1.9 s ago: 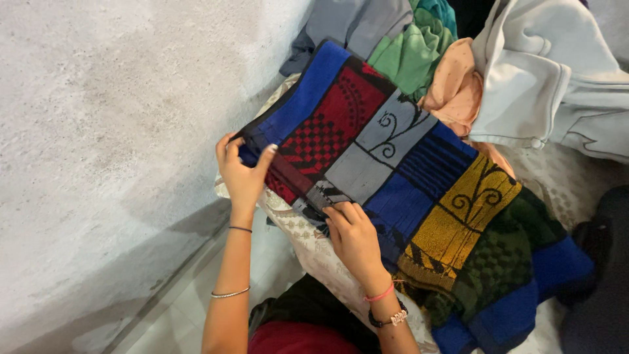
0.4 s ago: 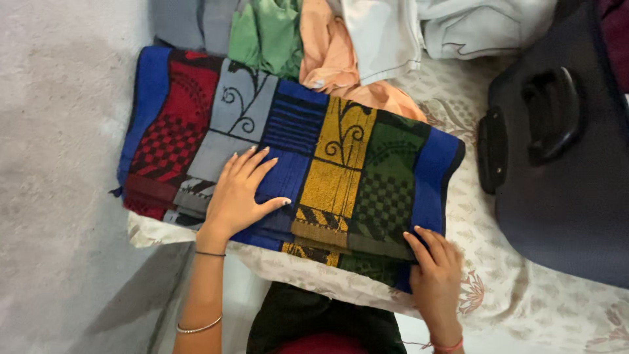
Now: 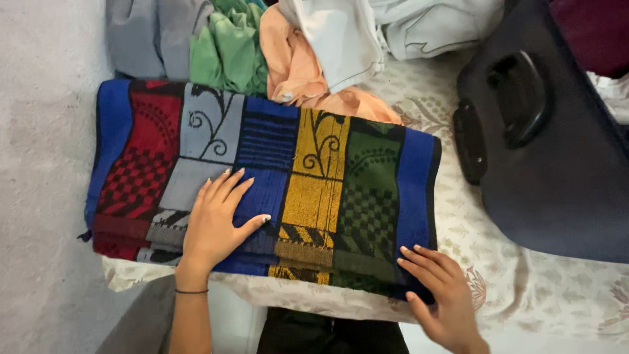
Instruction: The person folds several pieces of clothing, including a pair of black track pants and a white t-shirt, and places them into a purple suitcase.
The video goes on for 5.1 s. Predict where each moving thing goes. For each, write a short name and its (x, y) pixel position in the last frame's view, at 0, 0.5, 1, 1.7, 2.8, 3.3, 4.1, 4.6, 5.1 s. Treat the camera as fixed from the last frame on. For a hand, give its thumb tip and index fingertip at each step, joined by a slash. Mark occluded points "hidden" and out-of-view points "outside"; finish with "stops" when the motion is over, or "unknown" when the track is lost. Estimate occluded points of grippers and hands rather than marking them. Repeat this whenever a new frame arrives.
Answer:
multicolored patterned towel: (267, 185) (271, 188) (271, 183) (274, 180) (264, 175) (261, 173) (285, 165) (300, 166) (294, 161)
left hand: (266, 218)/(249, 178) (263, 202)/(250, 176) (323, 156)/(323, 118) (315, 155)/(318, 121) (347, 253)/(347, 226) (345, 253)/(345, 232) (205, 224)/(215, 202) (213, 95)/(179, 67) (208, 86)/(169, 62)
right hand: (413, 285)/(402, 258) (419, 132)/(422, 131) (416, 95)/(448, 98) (411, 150)/(409, 139) (385, 255)/(377, 226) (402, 255)/(386, 237) (279, 232)/(261, 215) (231, 145)/(212, 112) (239, 115)/(236, 68)

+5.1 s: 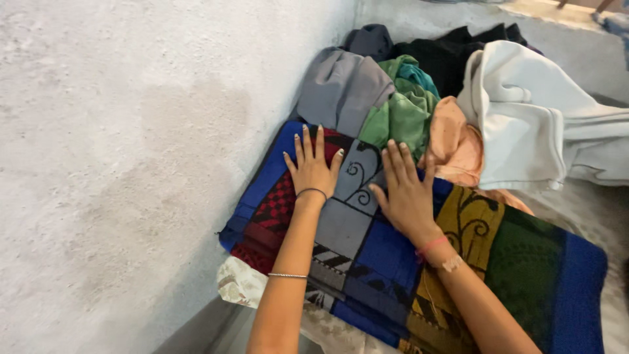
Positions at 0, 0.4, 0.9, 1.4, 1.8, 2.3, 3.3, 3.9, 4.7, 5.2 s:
multicolored patterned towel: (398, 246) (403, 241) (397, 245) (399, 253) (404, 266) (437, 284) (459, 285) (460, 285) (466, 292) (453, 285)
left hand: (341, 153)/(318, 127) (325, 146)/(301, 127) (311, 143)/(274, 150) (298, 167)/(271, 140) (330, 186)/(309, 166) (464, 179)/(444, 170) (451, 180)/(447, 166) (428, 158)/(413, 152) (463, 172)/(450, 181) (440, 181)/(427, 164)
right hand: (365, 189)/(379, 152) (365, 196)/(372, 163) (345, 217)/(340, 192) (345, 215)/(338, 193) (353, 220)/(349, 195) (439, 246)/(462, 201) (542, 311)/(545, 285) (550, 313)/(582, 273) (529, 293)/(546, 248) (497, 237)/(514, 214)

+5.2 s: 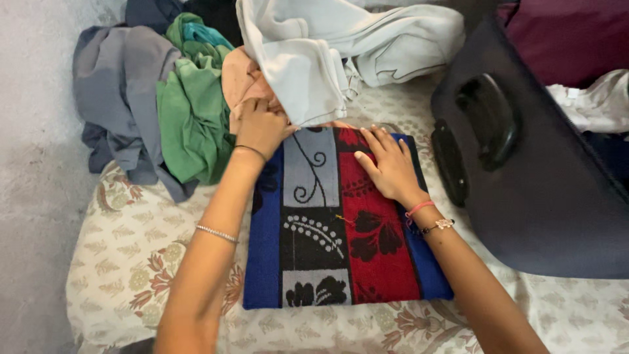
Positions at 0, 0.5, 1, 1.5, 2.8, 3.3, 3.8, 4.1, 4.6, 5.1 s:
multicolored patterned towel: (346, 216) (340, 216) (336, 213) (337, 219) (350, 227) (447, 188) outside outside (624, 98) (578, 112)
left hand: (296, 130)/(279, 120) (311, 174)/(301, 139) (285, 188)/(256, 154) (268, 188)/(249, 172) (283, 212)/(268, 167) (350, 135)/(355, 89) outside outside (557, 87)/(531, 73) (519, 156)/(492, 123)
right hand: (358, 158)/(365, 130) (361, 159)/(365, 133) (377, 181)/(385, 149) (406, 209)/(429, 191) (417, 204)/(412, 192) (490, 129)/(479, 108) outside outside outside (601, 96)/(613, 59)

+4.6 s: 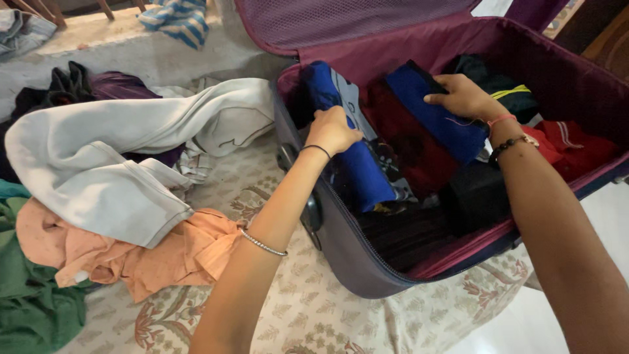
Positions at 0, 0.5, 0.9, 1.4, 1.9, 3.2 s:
multicolored patterned towel: (398, 138) (375, 155) (378, 152) (386, 148) (378, 151) hidden
left hand: (358, 135)/(340, 125) (356, 195)/(333, 168) (349, 170)/(328, 157) (359, 91)/(345, 89) (360, 100)/(352, 103) (52, 159)/(23, 124)
right hand: (428, 100)/(426, 88) (394, 129)/(394, 97) (363, 165)/(354, 138) (343, 205)/(328, 185) (348, 143)/(341, 124) (45, 169)/(16, 133)

